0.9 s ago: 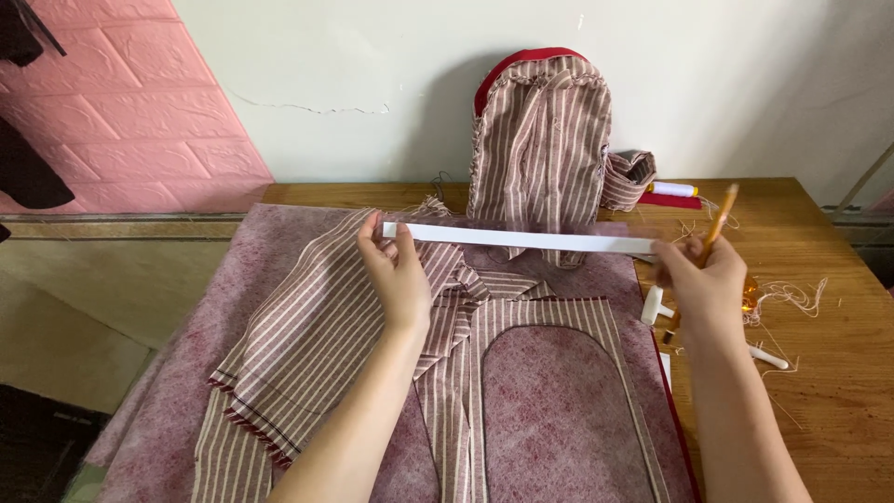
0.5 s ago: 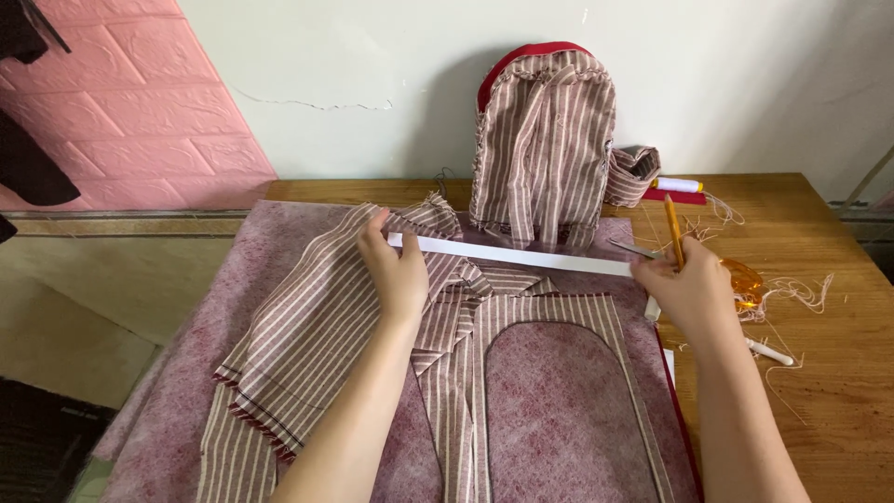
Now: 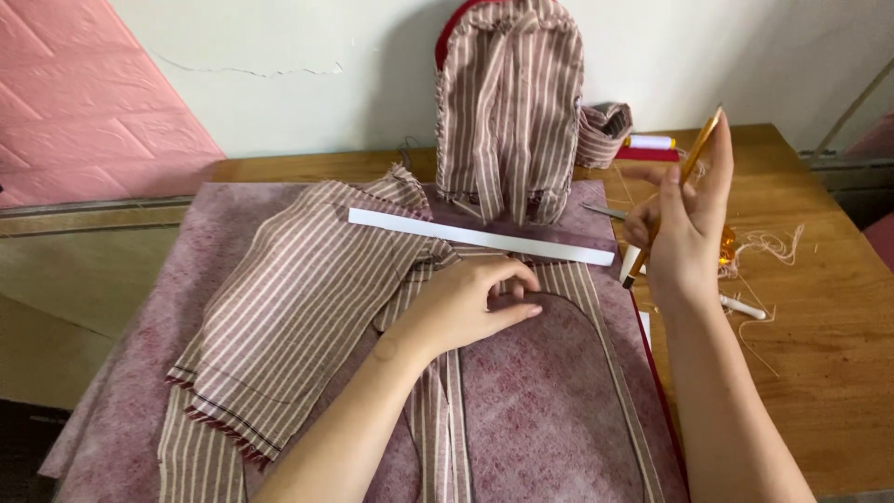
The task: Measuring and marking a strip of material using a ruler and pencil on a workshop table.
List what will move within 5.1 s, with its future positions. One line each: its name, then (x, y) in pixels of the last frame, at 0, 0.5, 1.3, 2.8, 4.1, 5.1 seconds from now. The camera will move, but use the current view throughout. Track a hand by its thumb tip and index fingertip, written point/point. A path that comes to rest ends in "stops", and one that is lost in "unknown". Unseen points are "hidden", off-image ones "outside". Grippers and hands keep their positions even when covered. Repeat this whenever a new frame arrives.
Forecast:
orange pencil: (675, 193) (663, 188) (621, 230) (594, 247) (583, 256) (610, 239)
left hand: (529, 317)/(534, 294) (518, 328)/(522, 287) (513, 318)/(513, 257) stops
right hand: (681, 168)/(724, 114) (667, 172)/(689, 132) (610, 192)/(562, 247) (568, 212)/(538, 267) (547, 226)/(529, 274) (568, 213)/(563, 267)

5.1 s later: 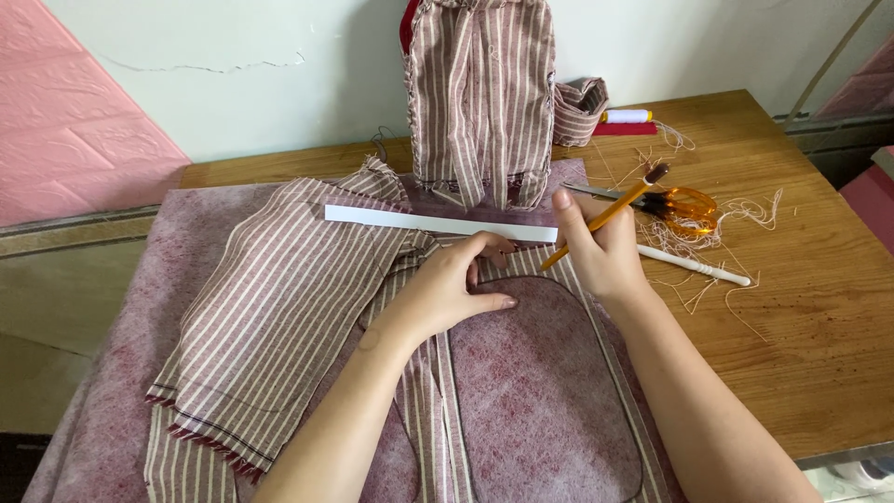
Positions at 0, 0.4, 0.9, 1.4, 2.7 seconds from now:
orange pencil: (605, 217) (594, 221) (581, 230) (578, 232) (622, 214)
right hand: (560, 192)/(558, 248) (531, 206)/(556, 246) (506, 221)/(541, 250) (507, 226)/(539, 253) (557, 180)/(564, 216)

